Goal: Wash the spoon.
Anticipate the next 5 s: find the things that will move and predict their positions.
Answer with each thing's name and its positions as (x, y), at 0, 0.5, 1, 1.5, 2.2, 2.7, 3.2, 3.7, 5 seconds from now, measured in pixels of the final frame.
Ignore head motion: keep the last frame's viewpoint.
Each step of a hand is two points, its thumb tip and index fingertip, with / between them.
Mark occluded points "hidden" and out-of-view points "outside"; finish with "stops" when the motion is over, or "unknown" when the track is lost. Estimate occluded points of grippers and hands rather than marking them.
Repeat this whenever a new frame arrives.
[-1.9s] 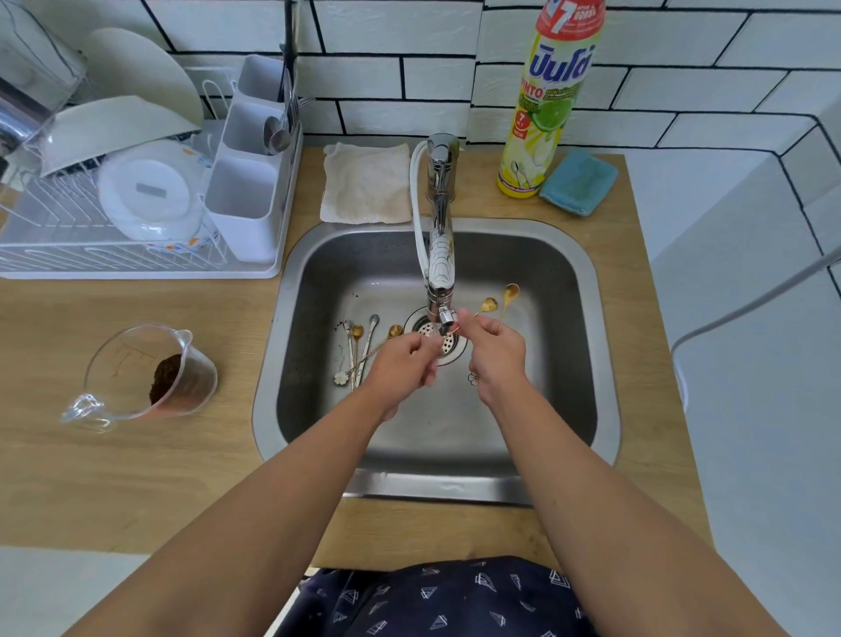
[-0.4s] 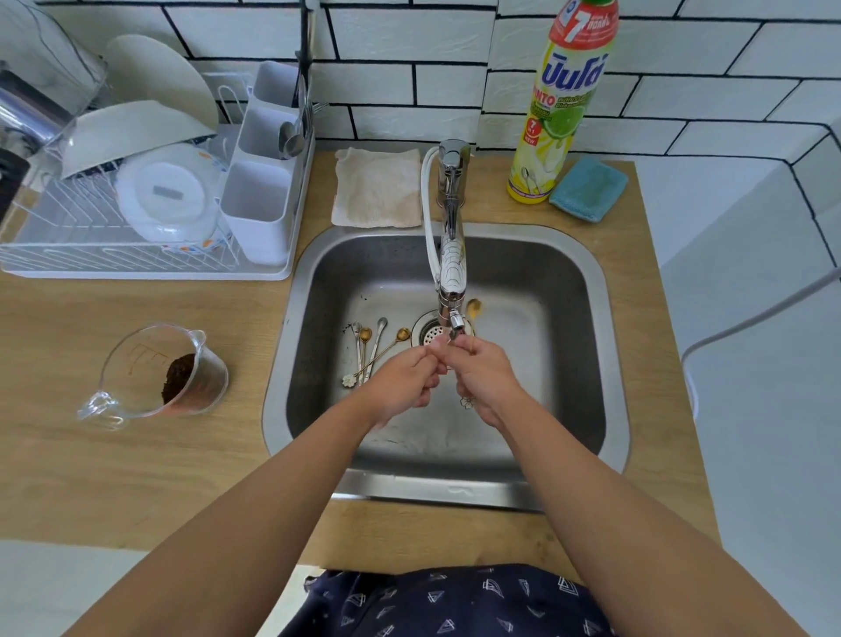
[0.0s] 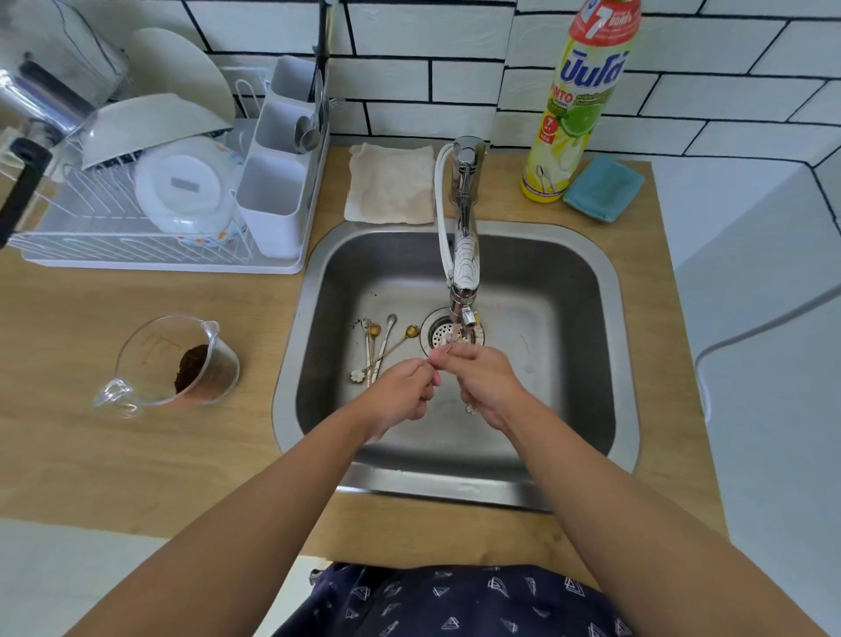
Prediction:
small gold spoon: (472, 355) (475, 356) (490, 340) (475, 346) (480, 345) (467, 357) (478, 342) stops
small gold spoon: (435, 360) (437, 361) (439, 354) (430, 369) (431, 366) (425, 371) (423, 366) (425, 367) (449, 349)
left hand: (428, 371)/(437, 384) (433, 366)/(431, 380) (435, 361)/(442, 379) (428, 364)/(431, 386) (425, 366)/(428, 391) (415, 378)/(419, 399) (417, 373)/(421, 385) (418, 372)/(420, 394) (423, 361)/(431, 376)
right hand: (432, 352)/(434, 360) (436, 355)/(441, 362) (453, 330)/(458, 335) (438, 348)/(437, 354) (436, 345)/(449, 340) (436, 340)/(440, 338) (445, 332)/(450, 338) (440, 328)/(437, 329) (457, 331)/(442, 345)

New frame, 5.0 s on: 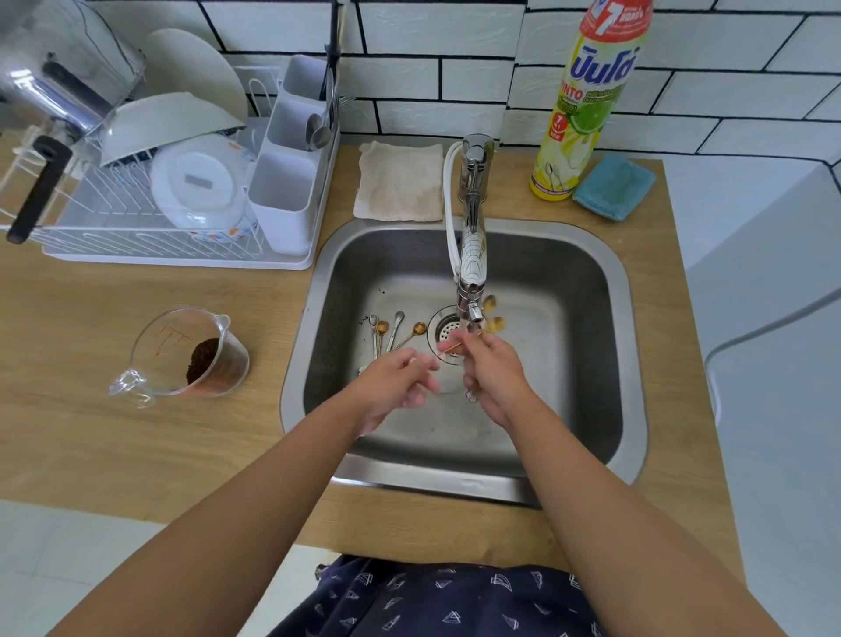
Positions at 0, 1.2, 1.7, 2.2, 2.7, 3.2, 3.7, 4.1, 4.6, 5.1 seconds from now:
small gold spoon: (481, 341) (512, 324) (514, 322) (513, 319) (507, 329) (522, 338) (515, 341) (490, 350) (477, 344) (484, 352)
small gold spoon: (456, 345) (480, 325) (481, 325) (485, 317) (499, 325) (521, 337) (519, 344) (486, 351) hidden hidden
small gold spoon: (397, 347) (397, 347) (397, 347) (397, 347) (397, 347) (401, 345) (395, 354) (454, 368) (436, 364) (440, 368)
left hand: (429, 357)/(438, 372) (461, 330)/(460, 361) (465, 328)/(464, 352) (458, 337)/(459, 352) (467, 351)/(476, 377) (395, 353)/(394, 348) (395, 357)/(392, 364) (450, 372)/(462, 387) (437, 361)/(443, 382) (433, 368)/(434, 383)
right hand: (464, 328)/(449, 342) (486, 305)/(484, 327) (487, 303)/(485, 323) (484, 299)/(490, 324) (501, 304)/(475, 319) (515, 317)/(495, 320) (499, 325)/(492, 327) (447, 350)/(465, 335) (438, 348)/(449, 335) (441, 352)/(452, 347)

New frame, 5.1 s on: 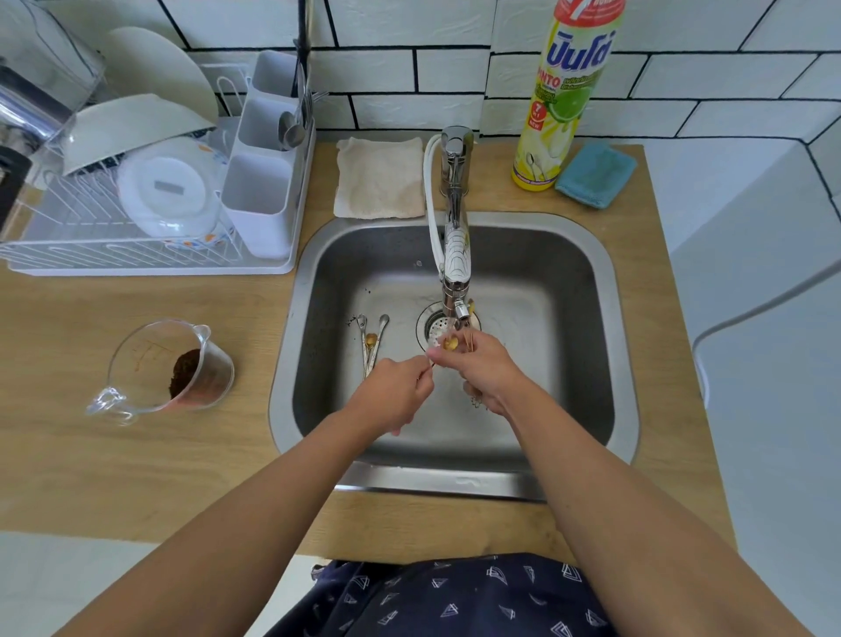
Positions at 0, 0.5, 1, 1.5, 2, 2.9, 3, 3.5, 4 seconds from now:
small gold spoon: (473, 348) (472, 345) (476, 336) (474, 332) (479, 330) (476, 335) (477, 335) (529, 325) (524, 322)
small gold spoon: (430, 366) (426, 364) (431, 357) (434, 355) (434, 354) (437, 365) (437, 360) (481, 322) (474, 322)
left hand: (423, 366)/(425, 382) (420, 366)/(419, 382) (432, 360)/(437, 380) (430, 359)/(438, 378) (429, 360)/(437, 378) (436, 369)/(443, 386) (432, 365)/(440, 382) (467, 326)/(462, 339) (466, 327)/(451, 340)
right hand: (430, 350)/(441, 344) (432, 349)/(437, 348) (444, 327)/(445, 341) (447, 325)/(441, 338) (456, 322)/(442, 334) (444, 333)/(442, 341) (456, 325)/(445, 338) (501, 310)/(487, 321) (494, 308)/(482, 318)

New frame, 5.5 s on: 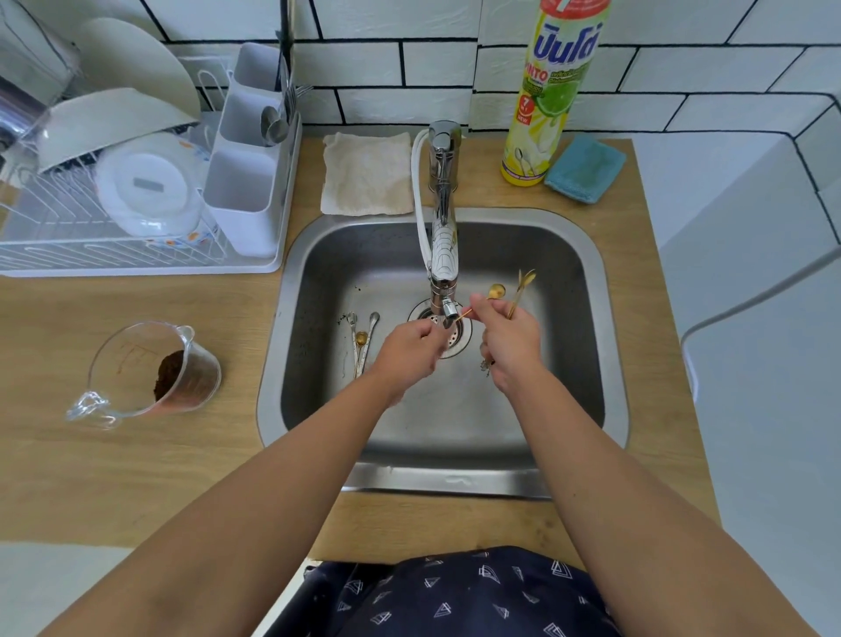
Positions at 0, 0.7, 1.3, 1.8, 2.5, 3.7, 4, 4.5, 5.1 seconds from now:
small gold spoon: (510, 315) (508, 317) (473, 325) (479, 327) (485, 327) (458, 345) (457, 336) (499, 322) (491, 339)
small gold spoon: (461, 315) (463, 314) (437, 343) (431, 342) (440, 341) (428, 344) (439, 345) (502, 326) (494, 342)
left hand: (448, 321)/(445, 347) (442, 320)/(443, 351) (432, 342)/(435, 356) (409, 358)/(413, 369) (430, 346)/(434, 385) (418, 351)/(426, 368) (424, 348)/(434, 371) (397, 367)/(388, 364) (367, 369)/(365, 364)
right hand: (475, 297)/(477, 309) (471, 297)/(473, 311) (430, 330)/(439, 332) (443, 320)/(442, 328) (449, 318)/(447, 329) (418, 342)/(427, 351) (429, 321)/(420, 333) (493, 302)/(482, 312) (482, 320)/(468, 324)

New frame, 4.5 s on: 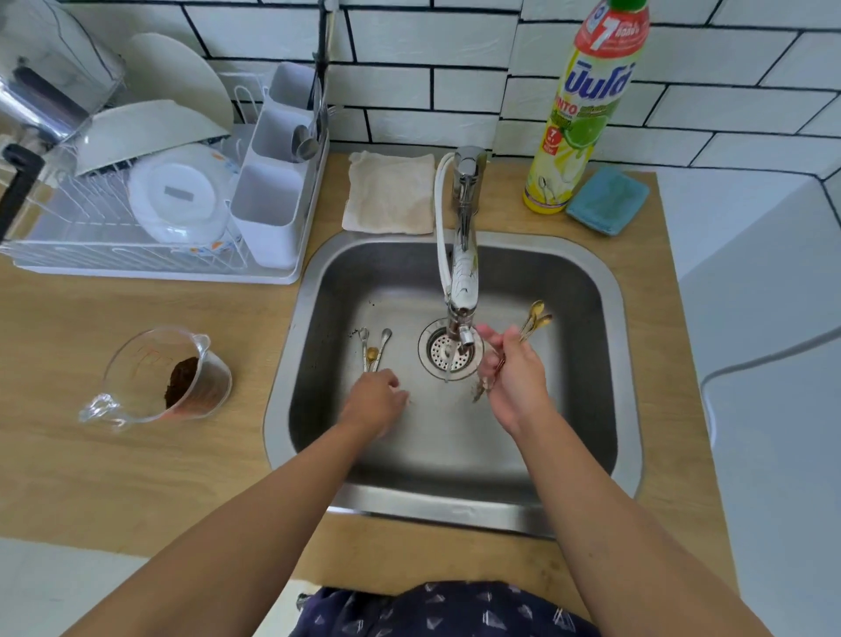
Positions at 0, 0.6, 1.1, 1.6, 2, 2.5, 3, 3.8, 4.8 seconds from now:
small gold spoon: (511, 351) (502, 367) (475, 363) (479, 362) (481, 360) (473, 365) (481, 360) (478, 366) (535, 349)
small gold spoon: (514, 355) (505, 370) hidden hidden hidden hidden hidden hidden hidden
slim silver spoon: (377, 361) (387, 370) (435, 391) (431, 386) (435, 387) (427, 384) (426, 394) (435, 380) (490, 348)
left hand: (405, 388)/(395, 384) (374, 388)/(373, 382) (428, 396)/(434, 409) (415, 397)/(415, 422) (423, 395)/(423, 413) (417, 387)/(415, 410) (417, 396)/(411, 423) (429, 382)/(436, 404) (465, 350)/(462, 376)
right hand: (507, 329)/(495, 340) (494, 347)/(479, 350) (431, 370)/(449, 351) (448, 353)/(457, 358) (451, 349)/(455, 362) (443, 355)/(443, 370) (450, 354)/(456, 351) (446, 354)/(445, 370) (503, 325)/(507, 345)

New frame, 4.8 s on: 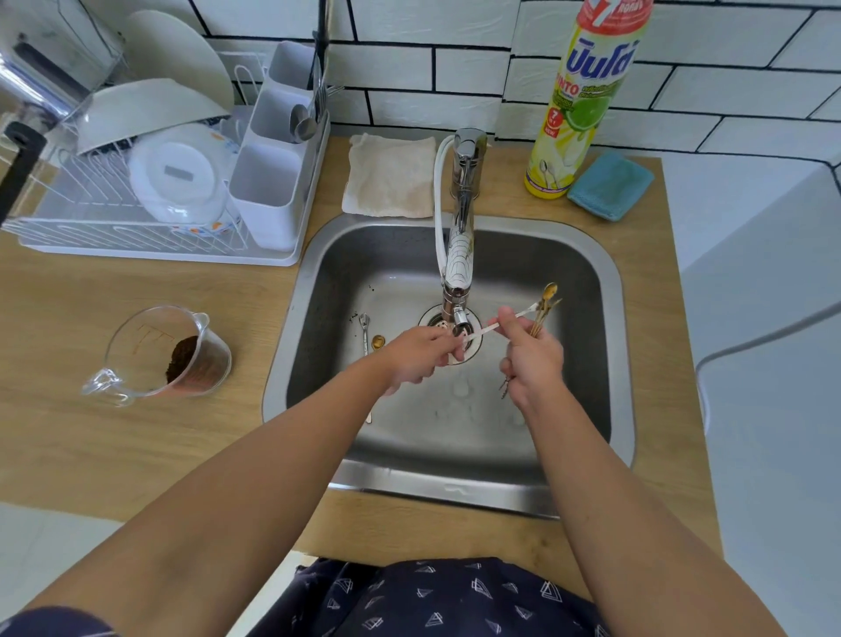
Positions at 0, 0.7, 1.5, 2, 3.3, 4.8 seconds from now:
small gold spoon: (532, 332) (515, 331) (489, 337) (495, 336) (471, 342) (495, 338)
slim silver spoon: (486, 330) (473, 327) (451, 342) (441, 350) (434, 354) (486, 339)
left hand: (462, 332)/(459, 358) (462, 326)/(423, 363) (441, 351)/(453, 362) (432, 344)/(428, 374) (432, 359)/(422, 381) (471, 366)/(465, 378)
right hand: (501, 308)/(504, 327) (482, 310)/(498, 332) (452, 328)/(454, 337) (459, 325)/(465, 335) (445, 327)/(432, 330) (490, 321)/(467, 340)

